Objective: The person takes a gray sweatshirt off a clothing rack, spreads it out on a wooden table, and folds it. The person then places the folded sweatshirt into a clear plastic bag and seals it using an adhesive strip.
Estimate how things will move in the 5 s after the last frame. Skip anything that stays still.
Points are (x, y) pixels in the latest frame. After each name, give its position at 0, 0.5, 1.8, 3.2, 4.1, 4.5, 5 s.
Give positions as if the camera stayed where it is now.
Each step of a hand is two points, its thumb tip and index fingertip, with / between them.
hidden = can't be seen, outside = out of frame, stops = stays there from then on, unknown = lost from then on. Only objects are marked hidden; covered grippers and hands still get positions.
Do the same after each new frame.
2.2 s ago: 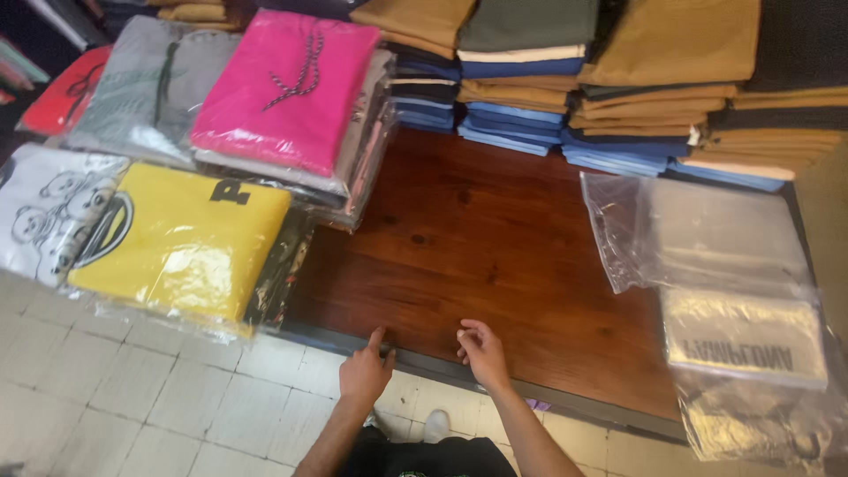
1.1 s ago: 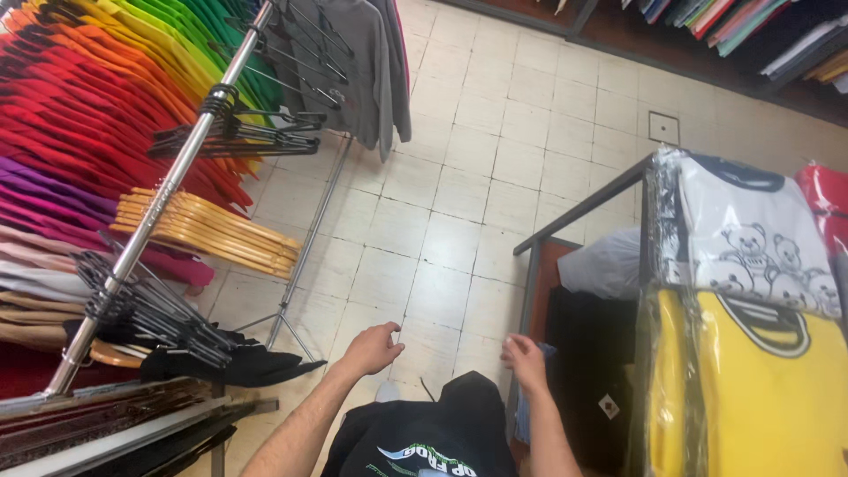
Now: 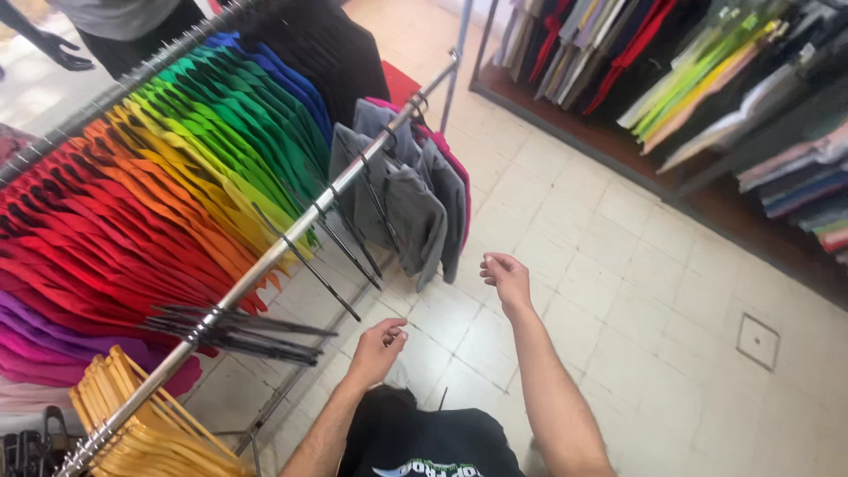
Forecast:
gray hooded sweatshirt: (435, 212) (434, 204) (482, 284) (491, 277) (456, 288) (434, 295) (436, 303)
black plastic hanger: hidden (404, 156) (505, 216) (518, 240) (502, 202) (413, 160) (390, 186)
left hand: (402, 340)/(406, 328) (371, 280)/(371, 269) (495, 227)/(441, 192) (442, 230)/(437, 214) (460, 244)/(453, 250) (432, 259)/(433, 269) (433, 260)/(433, 269)
right hand: (488, 261)/(487, 257) (395, 169)/(401, 152) (499, 214)/(495, 225) (528, 244)/(521, 242) (507, 195)/(497, 189) (415, 169)/(412, 148) (378, 175)/(378, 167)

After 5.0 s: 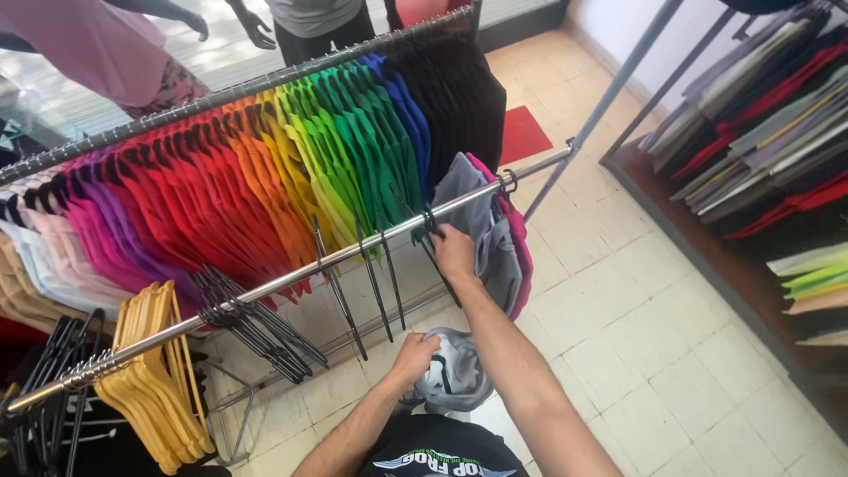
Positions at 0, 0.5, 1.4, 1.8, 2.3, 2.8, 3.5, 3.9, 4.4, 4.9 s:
gray hooded sweatshirt: (450, 372) (490, 384) outside outside outside outside outside hidden hidden hidden
left hand: (442, 348)/(439, 356) (484, 358)/(477, 358) outside outside outside outside unknown
right hand: (434, 237)/(438, 229) (540, 353)/(533, 341) outside outside outside outside outside outside unknown

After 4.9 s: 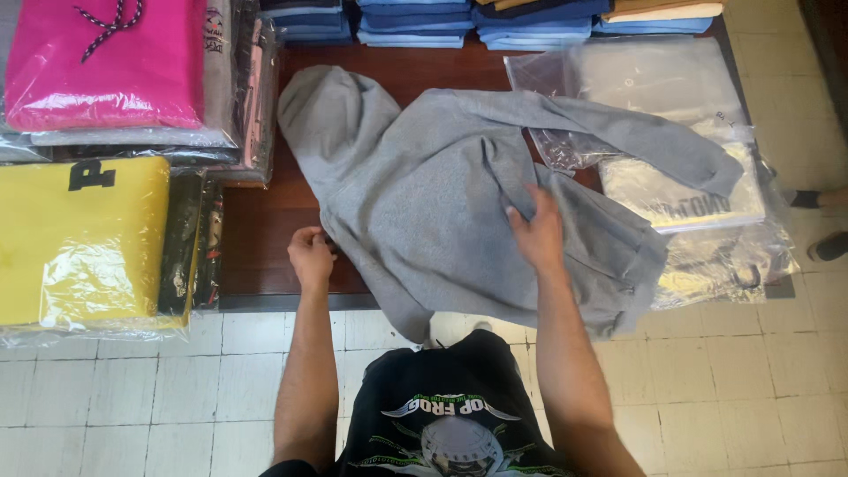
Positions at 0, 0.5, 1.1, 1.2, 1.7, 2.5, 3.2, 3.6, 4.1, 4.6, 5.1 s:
gray hooded sweatshirt: (464, 212) (482, 219) (493, 215) (483, 213) (471, 213) (459, 172) (465, 174) (475, 179) (462, 183) (465, 205) (475, 199)
left hand: (319, 238)/(322, 233) (368, 194)/(342, 179) (441, 114)/(436, 106) (413, 99)/(408, 94) (412, 122)/(392, 110) (358, 118)/(329, 86) (329, 199)/(295, 199) (346, 243)/(323, 254) (305, 254)/(307, 260) (320, 264)/(318, 262) (351, 199)/(345, 170)
right hand: (512, 210)/(530, 183) (617, 253)/(663, 219) (688, 205)/(702, 196) (676, 213)/(699, 200) (640, 228)/(650, 211) (585, 146)/(624, 121) (626, 217)/(656, 214) (680, 226)/(674, 223) (689, 235)/(691, 229) (703, 277)/(700, 271) (645, 200)/(664, 186)

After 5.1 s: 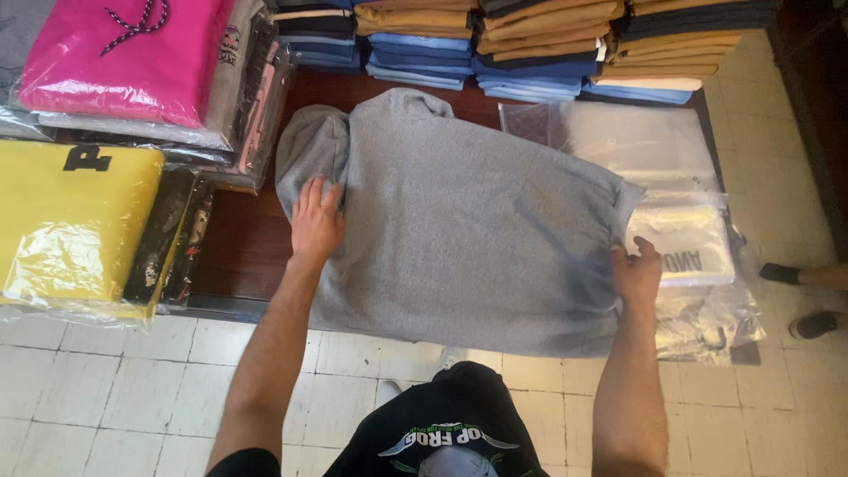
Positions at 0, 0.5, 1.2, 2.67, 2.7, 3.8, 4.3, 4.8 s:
gray hooded sweatshirt: (457, 232) (460, 230) (465, 229) (470, 210) (470, 210) (448, 222) (449, 226) (449, 232)
left hand: (338, 218)/(336, 190) (321, 182)/(282, 193) (338, 164)/(320, 175) (379, 178)/(361, 148) (375, 188)/(354, 159) (353, 234)/(333, 208) (269, 329)/(260, 320) (362, 333)/(354, 322)
right hand: (619, 251)/(638, 240) (631, 177)/(640, 168) (657, 172)/(668, 159) (568, 195)/(590, 172) (566, 205)/(588, 182) (524, 318)/(539, 287) (524, 358)/(540, 320) (598, 342)/(595, 311)

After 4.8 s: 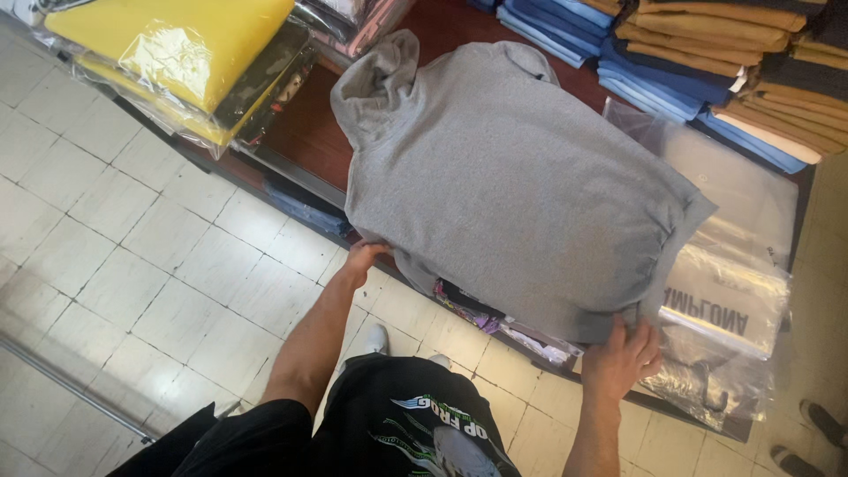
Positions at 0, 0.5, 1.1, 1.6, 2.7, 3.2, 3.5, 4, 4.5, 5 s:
gray hooded sweatshirt: (510, 192) (514, 195) (514, 190) (537, 181) (535, 166) (531, 169) (524, 172) (524, 169) (522, 171) (527, 164)
left hand: (389, 250)/(385, 239) (375, 287)/(373, 285) (378, 254)/(380, 253) (440, 168)/(426, 144) (394, 141)/(387, 152) (388, 152)/(380, 157) (387, 160)/(371, 165) (386, 153)/(378, 158) (381, 152)/(366, 162) (405, 145)/(375, 145)
right hand: (605, 351)/(616, 321) (627, 349)/(628, 334) (611, 349)/(613, 338) (640, 297)/(715, 276) (653, 294)/(649, 284) (652, 304)/(654, 305) (661, 295)/(677, 273) (672, 302)/(669, 298) (666, 295)/(680, 283) (672, 277)/(684, 277)

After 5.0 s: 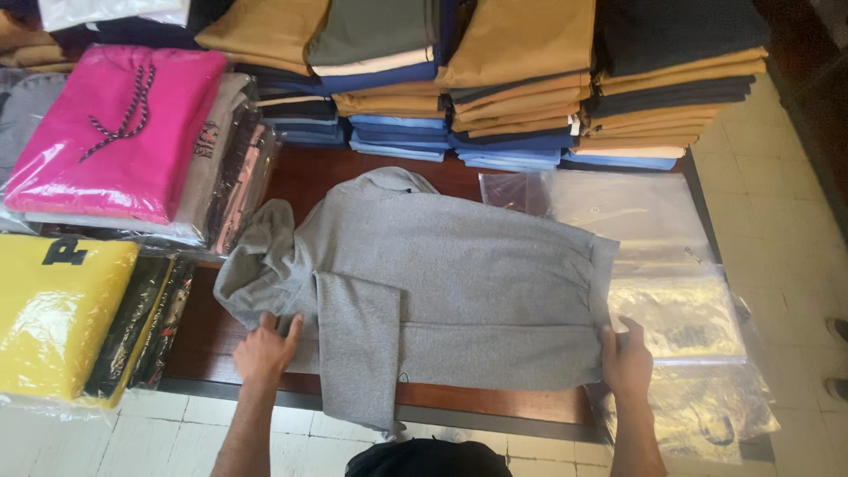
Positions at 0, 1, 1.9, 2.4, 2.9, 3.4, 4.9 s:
left hand: (300, 316)/(274, 326) (291, 309)/(281, 309) (369, 303)/(366, 296) (297, 314)/(309, 328) (298, 342)/(289, 359) (278, 352)/(281, 345) (317, 338)/(300, 344)
right hand: (607, 329)/(619, 320) (608, 329)/(622, 330) (424, 364)/(424, 346) (521, 370)/(523, 345) (596, 329)/(595, 313) (606, 333)/(614, 320) (533, 355)/(552, 331)

